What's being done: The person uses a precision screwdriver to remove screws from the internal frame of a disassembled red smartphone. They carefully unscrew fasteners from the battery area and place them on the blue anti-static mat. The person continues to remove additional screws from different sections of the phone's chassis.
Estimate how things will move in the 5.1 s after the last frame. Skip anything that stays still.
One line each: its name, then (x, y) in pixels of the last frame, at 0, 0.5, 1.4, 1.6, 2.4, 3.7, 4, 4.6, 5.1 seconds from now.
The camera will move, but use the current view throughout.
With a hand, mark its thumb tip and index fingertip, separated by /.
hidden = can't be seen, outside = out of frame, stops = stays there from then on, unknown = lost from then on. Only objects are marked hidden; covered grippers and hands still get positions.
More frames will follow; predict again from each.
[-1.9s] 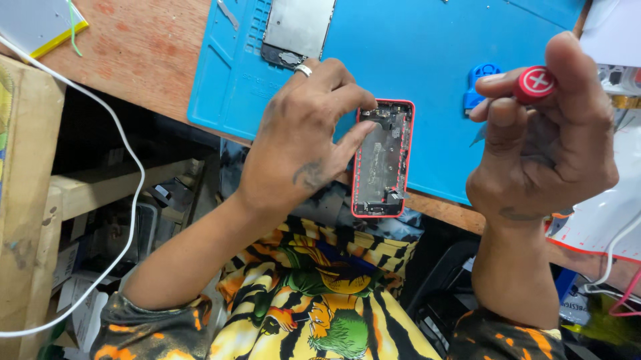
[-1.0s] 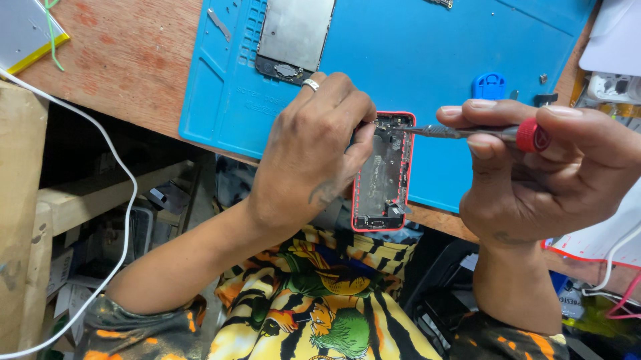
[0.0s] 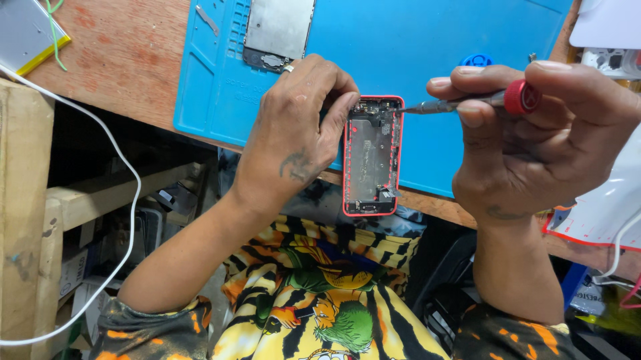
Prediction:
silver precision screwdriver with red cap: (467, 103) (438, 102) (432, 96) (437, 107) (418, 103) (394, 86) (393, 79) (415, 85) (444, 89)
red smartphone chassis: (373, 156) (373, 160) (382, 165) (383, 167) (386, 170) (385, 165) (384, 165) (383, 162) (378, 159)
left hand: (354, 97)/(344, 97) (352, 140)/(348, 124) (344, 134)/(343, 99) (344, 132)/(342, 99) (345, 135)/(342, 104) (339, 136)/(335, 106) (339, 137)/(336, 108) (338, 135)/(335, 107) (337, 119)/(324, 87)
right hand: (467, 103)/(536, 82) (441, 110)/(510, 90) (458, 91)/(514, 71) (469, 100)/(524, 82) (437, 105)/(488, 74) (399, 93)/(452, 43) (398, 91)/(447, 36) (419, 95)/(475, 40) (457, 93)/(552, 33)

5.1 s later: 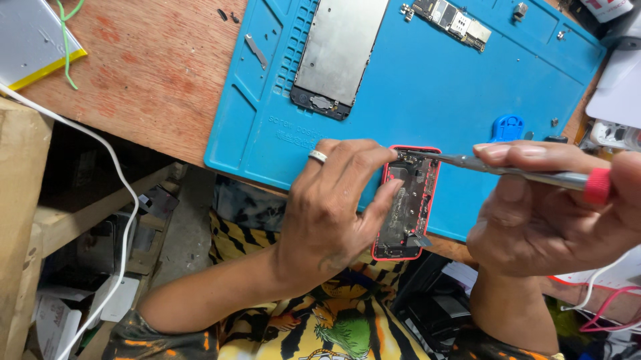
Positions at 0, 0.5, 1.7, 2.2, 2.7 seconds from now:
silver precision screwdriver with red cap: (506, 170) (557, 179) outside outside outside
red smartphone chassis: (407, 203) (402, 201) (394, 185) (394, 185) (403, 186)
left hand: (396, 184)/(388, 153) (425, 178)/(422, 166) (510, 23)/(516, 32) (483, 30)/(499, 35) (430, 169)/(438, 149)
right hand: (516, 174)/(633, 155) (561, 185)/outside outside outside outside

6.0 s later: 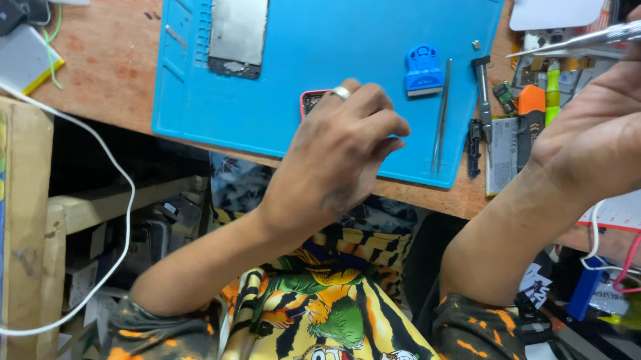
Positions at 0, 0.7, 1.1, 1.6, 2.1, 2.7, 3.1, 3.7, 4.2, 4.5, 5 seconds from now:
silver precision screwdriver with red cap: hidden (391, 83) (323, 117) (322, 117) (324, 117) (394, 90) (397, 90) (422, 76) (418, 68) (428, 111) (365, 159)
red smartphone chassis: (322, 140) (308, 149) (299, 147) (297, 144) (300, 145) (306, 144) (312, 145) (308, 143) (325, 148) (320, 160) (313, 163)
left hand: (397, 133)/(396, 128) (303, 146)/(269, 79) (292, 142)/(261, 80) (289, 139)/(264, 81) (286, 136)/(278, 87) (310, 132)/(292, 88) (317, 115)/(307, 111) (314, 142)/(293, 106) (308, 194)/(315, 165) (299, 200)/(306, 174) (300, 185)/(299, 169)

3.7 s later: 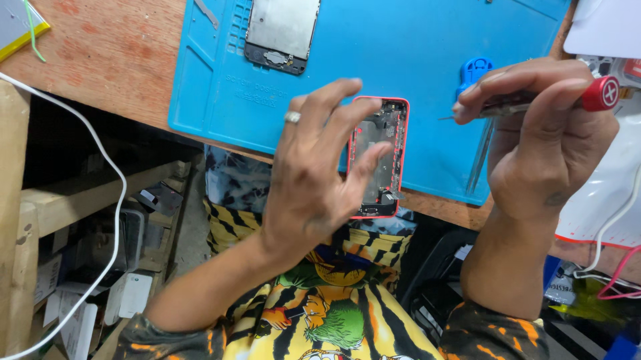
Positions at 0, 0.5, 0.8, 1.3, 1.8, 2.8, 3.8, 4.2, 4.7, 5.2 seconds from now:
silver precision screwdriver with red cap: (529, 106) (534, 99) (538, 146) (445, 182) (434, 180) (422, 174) (428, 174) (431, 171) (423, 172) (422, 173)
red smartphone chassis: (378, 157) (380, 159) (380, 174) (381, 179) (383, 179) (380, 179) stops
left hand: (384, 156)/(370, 116) (354, 205)/(374, 178) (351, 214)/(372, 190) (361, 201)/(372, 187) (364, 198)/(374, 186) (364, 200)/(371, 187) (359, 209)/(370, 195) stops
right hand: (573, 99)/(505, 106) (558, 109)/(522, 83) (495, 139)/(590, 126) (432, 179)/(472, 176) (422, 174)/(446, 172) (409, 171)/(429, 172) (433, 177)/(443, 177) (444, 170)/(448, 166) (420, 167)/(443, 176) (417, 171)/(437, 181)

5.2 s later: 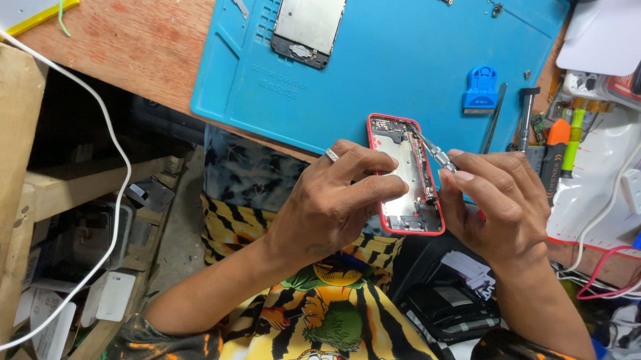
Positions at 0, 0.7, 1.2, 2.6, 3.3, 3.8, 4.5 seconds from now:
silver precision screwdriver with red cap: (449, 167) (450, 169) (449, 169) (449, 169) (452, 170) (447, 169) (494, 166)
right hand: (440, 167)/(468, 173) (435, 170)/(460, 173) (435, 172)/(458, 178) (448, 169)/(462, 166) (438, 174)/(464, 170) (438, 171)/(462, 173) (480, 162)/(532, 157)

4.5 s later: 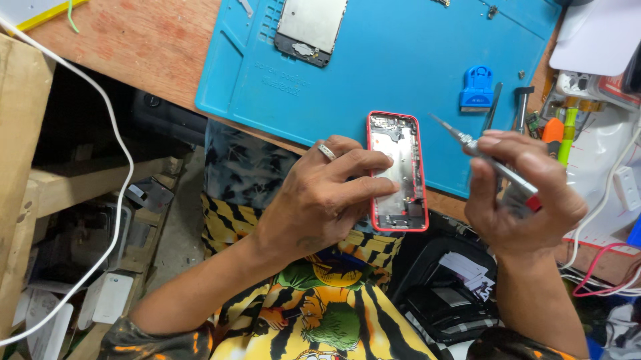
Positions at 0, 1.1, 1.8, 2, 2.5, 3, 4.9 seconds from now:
silver precision screwdriver with red cap: (488, 160) (589, 114) (618, 122) (627, 121) outside outside outside
red smartphone chassis: (398, 171) (450, 156) (457, 144) (466, 139) stops
blue plastic scraper: (477, 89) (477, 89) (477, 89) (477, 89) (547, 124) (567, 151) (586, 151)
left hand: (371, 203)/(391, 185) (435, 145)/(429, 144) (456, 86)/(451, 76) (491, 116)/(509, 64) (551, 138)/(595, 95) (584, 155)/(616, 129) unknown
right hand: (474, 157)/(524, 149) (580, 109)/(639, 114) (616, 116)/outside (623, 119)/outside outside outside outside

